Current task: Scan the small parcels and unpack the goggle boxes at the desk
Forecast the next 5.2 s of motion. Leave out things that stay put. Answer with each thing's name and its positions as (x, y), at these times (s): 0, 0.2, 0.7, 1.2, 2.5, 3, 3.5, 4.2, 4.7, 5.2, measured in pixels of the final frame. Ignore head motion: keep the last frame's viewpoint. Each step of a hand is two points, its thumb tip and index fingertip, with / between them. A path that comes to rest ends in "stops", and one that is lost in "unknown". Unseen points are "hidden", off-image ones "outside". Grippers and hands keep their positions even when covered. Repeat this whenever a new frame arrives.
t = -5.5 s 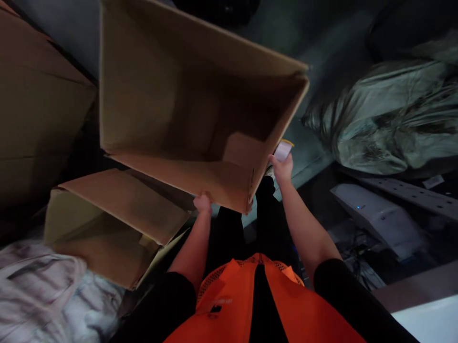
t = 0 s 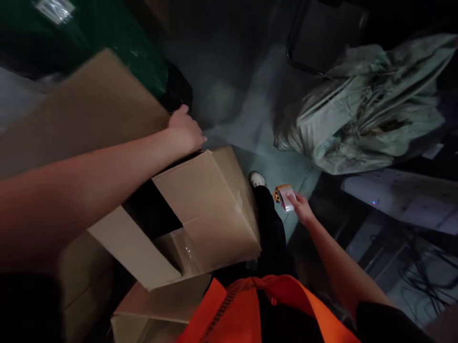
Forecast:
large brown cardboard box: (175, 195) (191, 221) (166, 231) (166, 231) hidden hidden (190, 195) (189, 194) (198, 197) (207, 202)
yellow tape dispenser with tape roll: (285, 197) (297, 210) (289, 284) (272, 304) (285, 233) (270, 228) (268, 231) (266, 233) stops
left hand: (217, 135)/(203, 141) (199, 208)/(190, 182) (241, 257)/(255, 265) (246, 296)/(249, 288) unknown
right hand: (284, 193)/(282, 197) (318, 203)/(303, 218) (326, 299)/(291, 286) (279, 334)/(285, 284) (286, 241)/(287, 226) (271, 232)/(271, 219) (268, 236)/(268, 222) (267, 239)/(267, 225) (267, 240)/(268, 226) (266, 243)/(268, 229)

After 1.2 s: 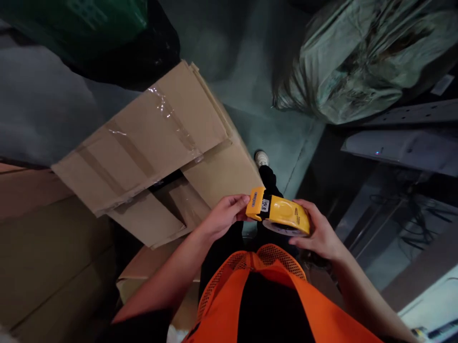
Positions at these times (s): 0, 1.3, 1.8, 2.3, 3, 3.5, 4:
large brown cardboard box: (165, 162) hidden hidden (186, 156) (184, 155) (194, 155) (204, 155)
yellow tape dispenser with tape roll: (281, 213) (288, 181) (272, 179) (269, 183) (268, 185) (269, 188) (268, 189)
right hand: (289, 240)/(293, 202) (290, 187)/(290, 175) (274, 183)/(272, 171) (271, 188)/(270, 175) (269, 190)/(269, 177) (269, 192)/(269, 180) (269, 194)/(269, 182)

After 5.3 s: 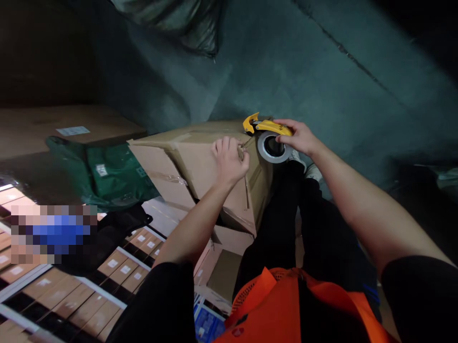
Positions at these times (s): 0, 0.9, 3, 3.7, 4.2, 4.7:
large brown cardboard box: (208, 176) (237, 189) (238, 175) (244, 190) (263, 198) (256, 230)
yellow tape dispenser with tape roll: (270, 135) (300, 140) (301, 255) (287, 249) (276, 245) (271, 243)
left hand: (243, 151)/(242, 146) (227, 99)/(216, 96) (252, 149)/(229, 108) (262, 127)/(250, 105) (276, 227)/(273, 205) (272, 236)/(272, 235)
right hand: (273, 141)/(269, 122) (302, 144)/(303, 124) (303, 262)/(305, 249) unknown

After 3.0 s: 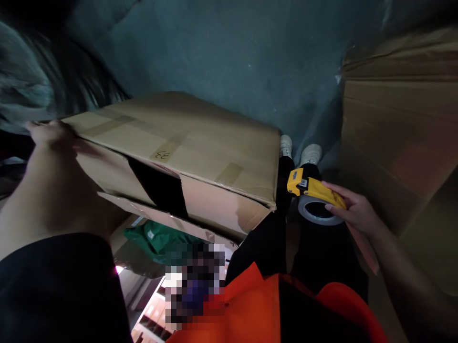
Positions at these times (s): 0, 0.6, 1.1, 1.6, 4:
large brown cardboard box: (182, 167) (208, 176) (174, 164) (186, 203) (245, 234)
yellow tape dispenser with tape roll: (316, 197) (296, 204) (284, 208) (276, 210) (227, 248)
left hand: (105, 130)/(88, 122) (110, 106)/(96, 103) (235, 185)/(228, 165) (256, 199)/(255, 198) (233, 248)/(237, 233)

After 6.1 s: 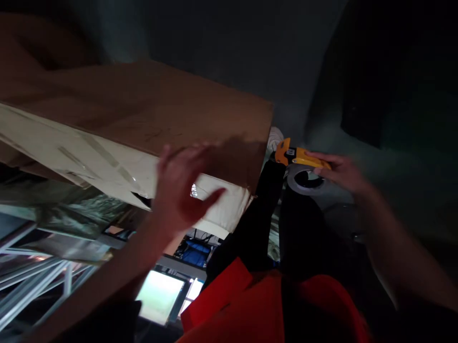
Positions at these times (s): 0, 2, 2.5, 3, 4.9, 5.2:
large brown cardboard box: (150, 138) (260, 213) (213, 169) (218, 168) (207, 160) (235, 188)
yellow tape dispenser with tape roll: (302, 166) (258, 192) (252, 191) (252, 193) (242, 190) (242, 192)
left hand: (215, 178)/(207, 146) (270, 229)/(273, 213) (262, 131)/(253, 105) (254, 146)/(244, 128) (242, 132)/(235, 104) (247, 206)/(249, 188)
right hand: (310, 170)/(304, 154) (258, 196)/(262, 189) (253, 195)/(257, 187) (252, 197)/(256, 190) (243, 194)/(246, 185) (242, 197)/(244, 186)

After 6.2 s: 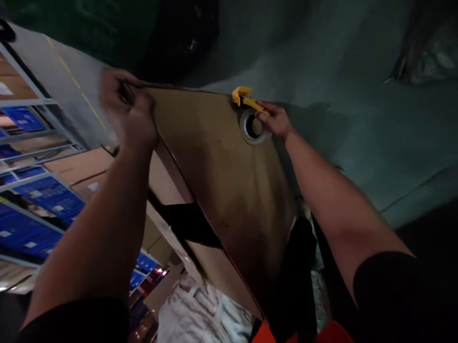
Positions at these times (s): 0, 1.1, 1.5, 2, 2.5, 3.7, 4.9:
large brown cardboard box: (218, 195) (226, 190) (230, 188) (242, 197) (233, 196) (227, 209) (275, 246)
yellow tape dispenser with tape roll: (251, 114) (312, 214) (309, 212) (304, 213) (299, 210) (295, 211) (292, 238)
left hand: (153, 107)/(141, 89) (176, 92)/(137, 81) (241, 115)/(234, 99) (271, 175)/(263, 158) (228, 124)/(215, 106) (271, 271)/(275, 274) (277, 270)/(278, 272)
right hand: (249, 111)/(251, 101) (314, 218)/(310, 204) (312, 217)/(307, 203) (307, 218)/(302, 205) (303, 216)/(298, 204) (298, 218)/(298, 201) (293, 244)/(294, 230)

